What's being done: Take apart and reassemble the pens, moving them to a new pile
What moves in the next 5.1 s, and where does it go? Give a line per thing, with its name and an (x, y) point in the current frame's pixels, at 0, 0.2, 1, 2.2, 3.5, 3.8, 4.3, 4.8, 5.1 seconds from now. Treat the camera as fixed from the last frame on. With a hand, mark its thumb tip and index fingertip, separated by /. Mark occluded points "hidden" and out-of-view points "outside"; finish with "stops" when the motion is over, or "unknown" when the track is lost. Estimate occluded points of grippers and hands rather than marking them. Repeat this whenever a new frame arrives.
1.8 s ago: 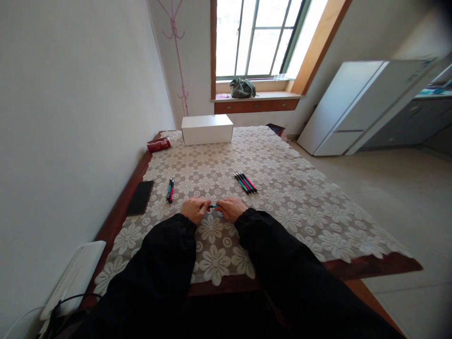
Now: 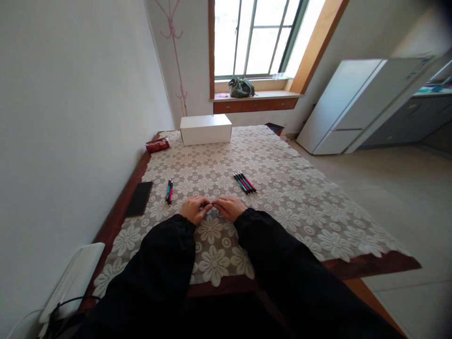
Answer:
teal pen barrel: (215, 204) (218, 204) hidden hidden (224, 193) (223, 193) (224, 193) (223, 197) (222, 198)
black pen grip section: (208, 204) (209, 205) (200, 201) (205, 204) (199, 200) stops
left hand: (212, 207)/(210, 207) (209, 203)/(208, 212) (203, 203)/(206, 202) (208, 208)/(211, 206) (205, 203)/(206, 202) (205, 206)/(205, 205) (198, 204)/(203, 199) stops
right hand: (214, 208)/(212, 207) (216, 207)/(214, 205) (222, 203)/(217, 201) (217, 204)/(217, 206) (221, 203)/(221, 204) (222, 203)/(221, 204) (229, 195)/(225, 195) stops

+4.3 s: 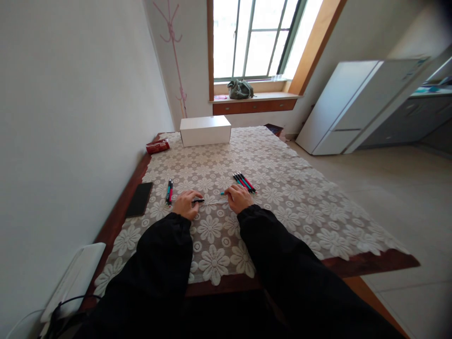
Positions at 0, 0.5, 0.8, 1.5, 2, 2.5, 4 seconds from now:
left hand: (198, 204)/(203, 200) (198, 202)/(200, 200) (199, 202)/(200, 199) (204, 207)/(205, 205) (204, 207)/(204, 206) (202, 202)/(203, 202) (152, 196)/(134, 190)
right hand: (229, 195)/(224, 196) (228, 197)/(225, 197) (226, 198)/(224, 198) (228, 198)/(225, 197) (222, 202)/(220, 201) (225, 199)/(225, 200) (221, 204)/(221, 203)

